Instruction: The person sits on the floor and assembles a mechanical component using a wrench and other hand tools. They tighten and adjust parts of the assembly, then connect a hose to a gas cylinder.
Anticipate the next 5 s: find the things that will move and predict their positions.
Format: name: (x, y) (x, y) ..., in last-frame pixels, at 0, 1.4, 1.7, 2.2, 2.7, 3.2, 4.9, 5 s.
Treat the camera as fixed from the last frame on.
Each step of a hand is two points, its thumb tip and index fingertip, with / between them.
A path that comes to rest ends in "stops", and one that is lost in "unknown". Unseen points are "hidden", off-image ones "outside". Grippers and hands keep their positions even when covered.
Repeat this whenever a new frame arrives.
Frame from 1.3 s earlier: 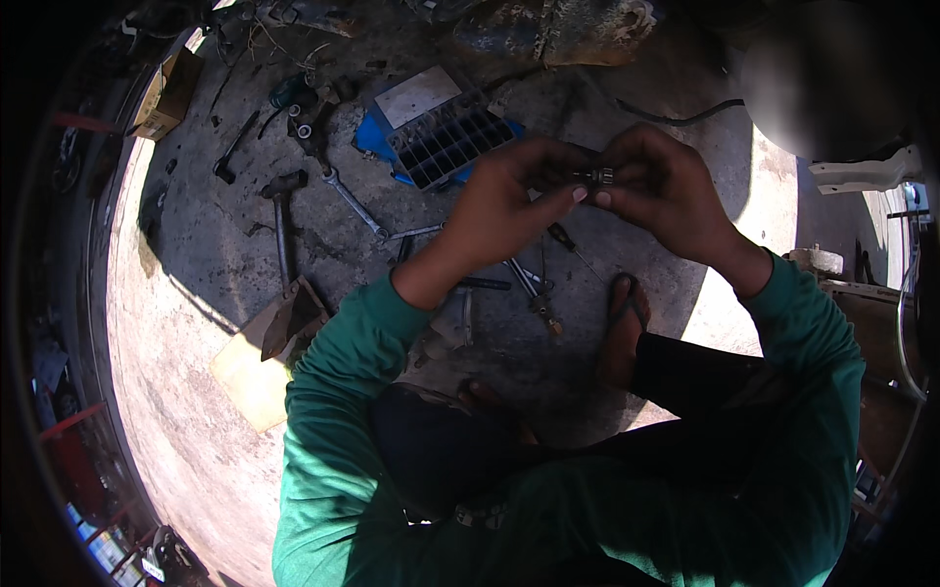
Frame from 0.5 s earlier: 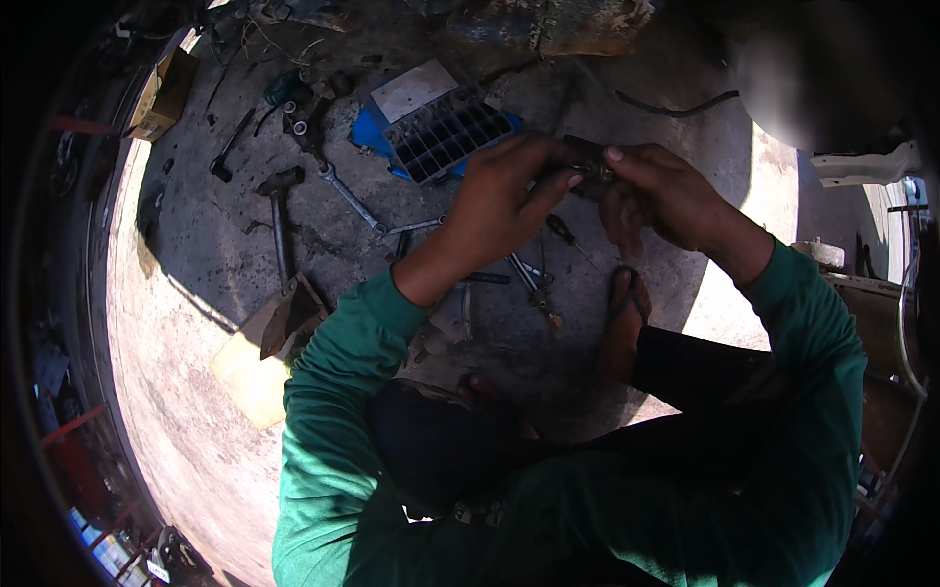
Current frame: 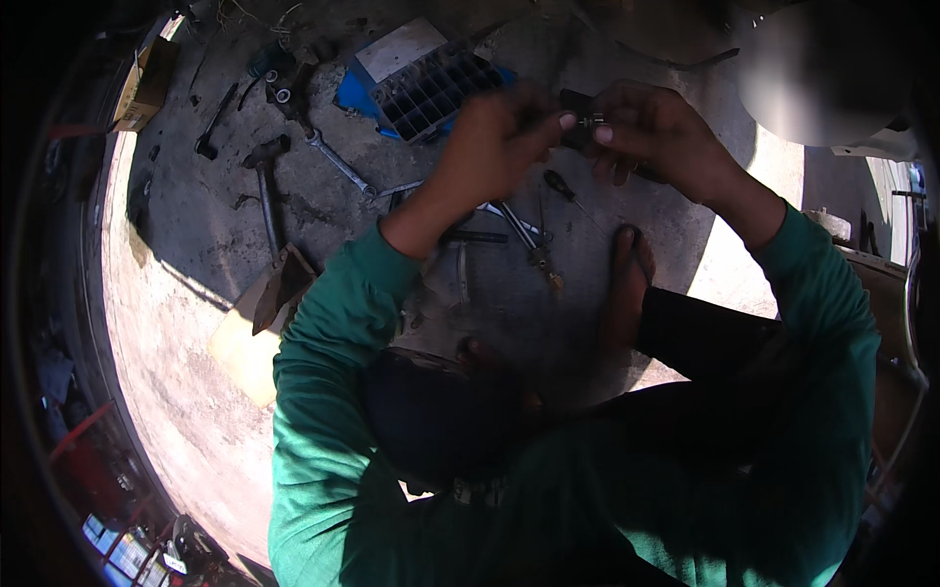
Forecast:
small metal valve stem: (592, 120) (588, 140) (595, 138) (592, 159) (590, 176) (485, 238) (532, 271) (532, 269)
cutting torch attachment with brass nut: (519, 229) (519, 229) (519, 229) (522, 233) (511, 209) (401, 267) (454, 292) (454, 290)
left hand: (569, 128)/(552, 128) (576, 151)/(565, 135) (571, 161)/(566, 153) (524, 228)/(528, 228) (504, 208)/(517, 201) (429, 279)/(416, 255) (474, 319)/(459, 286) (472, 318)/(457, 285)
right hand: (599, 132)/(591, 129) (595, 121)/(592, 150) (597, 150)/(593, 133) (600, 174)/(589, 148) (607, 191)/(588, 163) (508, 241)/(478, 227) (551, 288)/(518, 266) (552, 287)/(520, 266)

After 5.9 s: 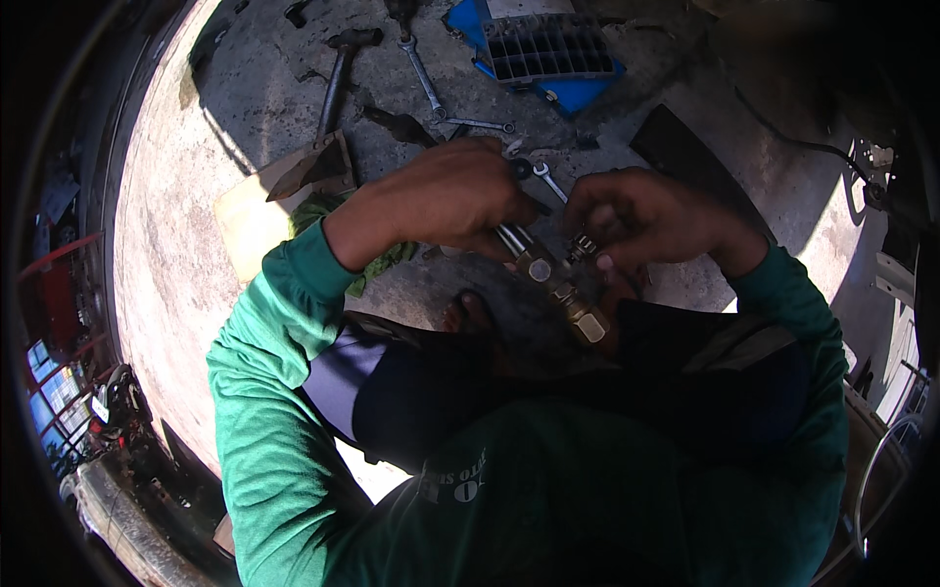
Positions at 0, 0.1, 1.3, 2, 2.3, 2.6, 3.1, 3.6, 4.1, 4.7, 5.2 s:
right hand: (591, 262)/(566, 233) (595, 262)/(571, 233) (599, 268)/(579, 246) (591, 273)/(581, 248) (585, 257)/(580, 239) (588, 249)/(592, 236) (584, 264)/(575, 242) (588, 273)/(576, 245) (584, 286)/(565, 260) (584, 287)/(570, 268) (579, 281)/(563, 256)

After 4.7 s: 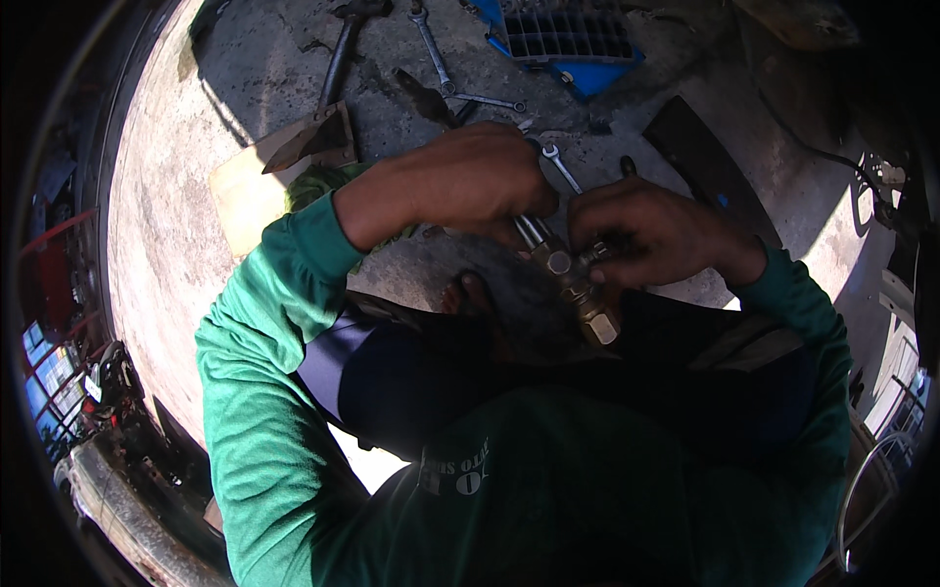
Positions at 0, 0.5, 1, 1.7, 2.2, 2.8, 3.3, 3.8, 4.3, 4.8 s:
small metal valve stem: (593, 252) (596, 248) (588, 255) (592, 243) hidden hidden (527, 137) (444, 59) (398, 24) hidden
cutting torch attachment with brass nut: (523, 219) (527, 216) (527, 221) (524, 215) (525, 220) (527, 220) (426, 108) (275, 68) (328, 31) (280, 56)
small silver combination wrench: (566, 172) (566, 172) (566, 172) (566, 172) (566, 172) (566, 172) (566, 172) (566, 172) (566, 172) (444, 31)
left hand: (517, 245)/(523, 210) (507, 236)/(519, 209) (506, 239)/(520, 212) (503, 230)/(515, 205) (507, 226)/(518, 204) (511, 234)/(520, 209) (410, 107)/(430, 85) (218, 48)/(251, 47) (276, 9)/(299, 2) (237, 50)/(264, 39)
right hand: (598, 277)/(583, 256) (592, 271)/(577, 244) (587, 262)/(589, 262) (588, 259)/(578, 246) (592, 258)/(588, 256) (588, 262)/(580, 260) (514, 162)/(521, 167) (350, 80)/(358, 52) (574, 183)/(584, 174) (492, 29)/(492, 33)

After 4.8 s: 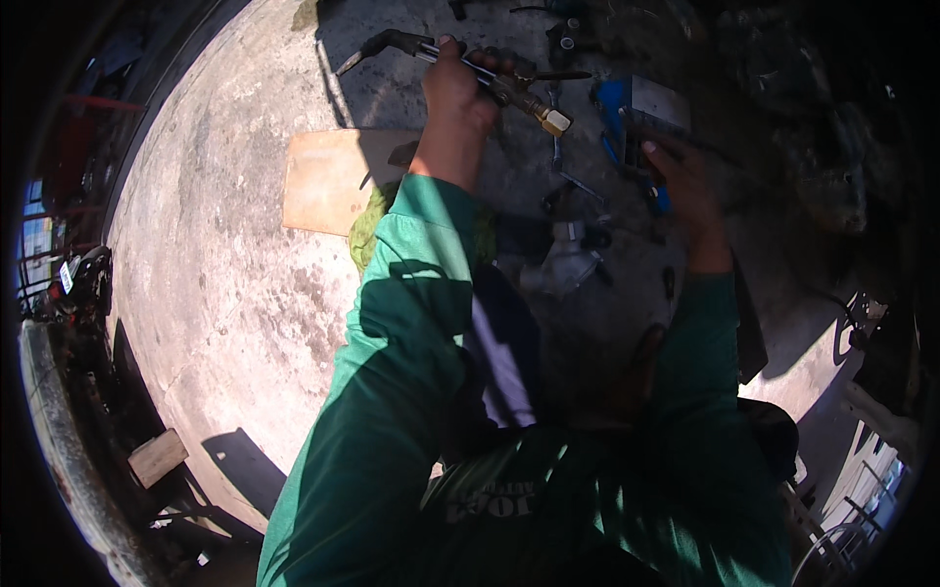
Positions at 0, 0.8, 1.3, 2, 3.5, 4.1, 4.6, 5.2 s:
cutting torch attachment with brass nut: (473, 70) (490, 80) (452, 62) (491, 79) (486, 69) (487, 78) (428, 83) (430, 72)
small silver combination wrench: (629, 139) (580, 107) (536, 122) (575, 116) (565, 107) (563, 126) (516, 137) (527, 133)
left hand: (440, 39)/(466, 46) (474, 41)/(492, 51) (440, 27)/(445, 38) (481, 38)/(491, 50) (480, 32)/(489, 44) (472, 36)/(491, 50) (422, 45)/(434, 58) (422, 36)/(437, 53)
right hand: (644, 146)/(635, 145) (584, 123)/(577, 110) (515, 147)/(519, 118) (597, 141)/(582, 117) (591, 133)/(576, 110) (558, 145)/(562, 133) (481, 153)/(507, 163) (512, 146)/(515, 158)

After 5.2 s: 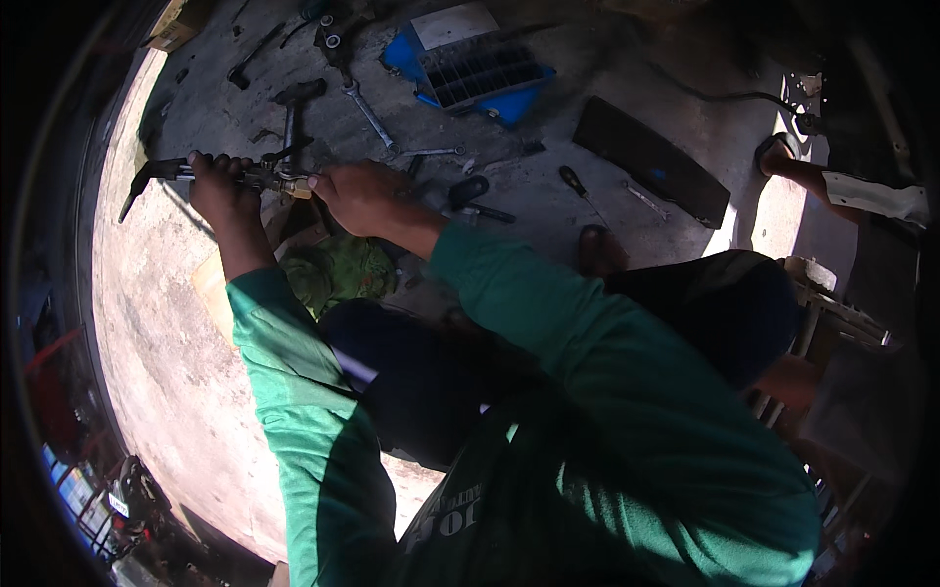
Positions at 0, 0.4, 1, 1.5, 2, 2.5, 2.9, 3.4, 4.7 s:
small metal valve stem: hidden hidden hidden hidden hidden hidden (312, 140) (343, 138) hidden
cutting torch attachment with brass nut: (223, 173) (260, 159) (259, 150) (246, 167) (245, 163) (245, 160) (265, 155) (300, 124) (281, 128)
small silver combination wrench: (300, 176) (299, 162) (296, 181) (295, 183) (297, 176) (301, 175) (484, 172) (460, 189) (460, 189)
left hand: (195, 154)/(218, 154) (232, 132)/(249, 131) (228, 136)/(248, 136) (217, 155)/(240, 153) (214, 152)/(239, 146) (216, 148)/(240, 148) (254, 130)/(264, 133) (292, 92)/(303, 96) (262, 93)/(281, 95)
right hand: (313, 185)/(330, 188) (330, 155)/(346, 155) (308, 207)/(333, 154) (304, 196)/(336, 170) (306, 183)/(337, 170) (306, 180)/(330, 171) (486, 165)/(497, 157) (336, 156)/(338, 149) (314, 141)/(349, 144)

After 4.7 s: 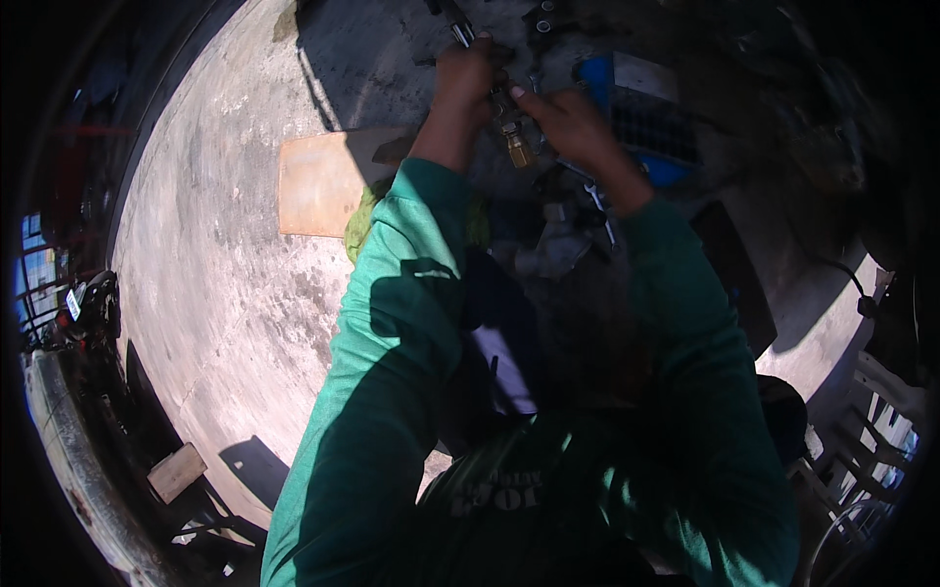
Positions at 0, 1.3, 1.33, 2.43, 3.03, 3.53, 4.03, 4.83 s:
cutting torch attachment with brass nut: (482, 70) (454, 76) (447, 80) (690, 293) (649, 295) (660, 298) hidden hidden
left hand: (486, 31)/(498, 44) (464, 18)/(467, 49) (456, 13)/(459, 45) (697, 305)/(675, 299) (649, 308)/(648, 290) (645, 301)/(646, 288) (756, 556)/(763, 544) unknown
right hand: (513, 100)/(532, 122) (527, 131)/(527, 148) (526, 121)/(518, 138) (688, 405)/(707, 367) (664, 460)/(673, 446) (694, 434)/(690, 429) outside/(648, 578) outside

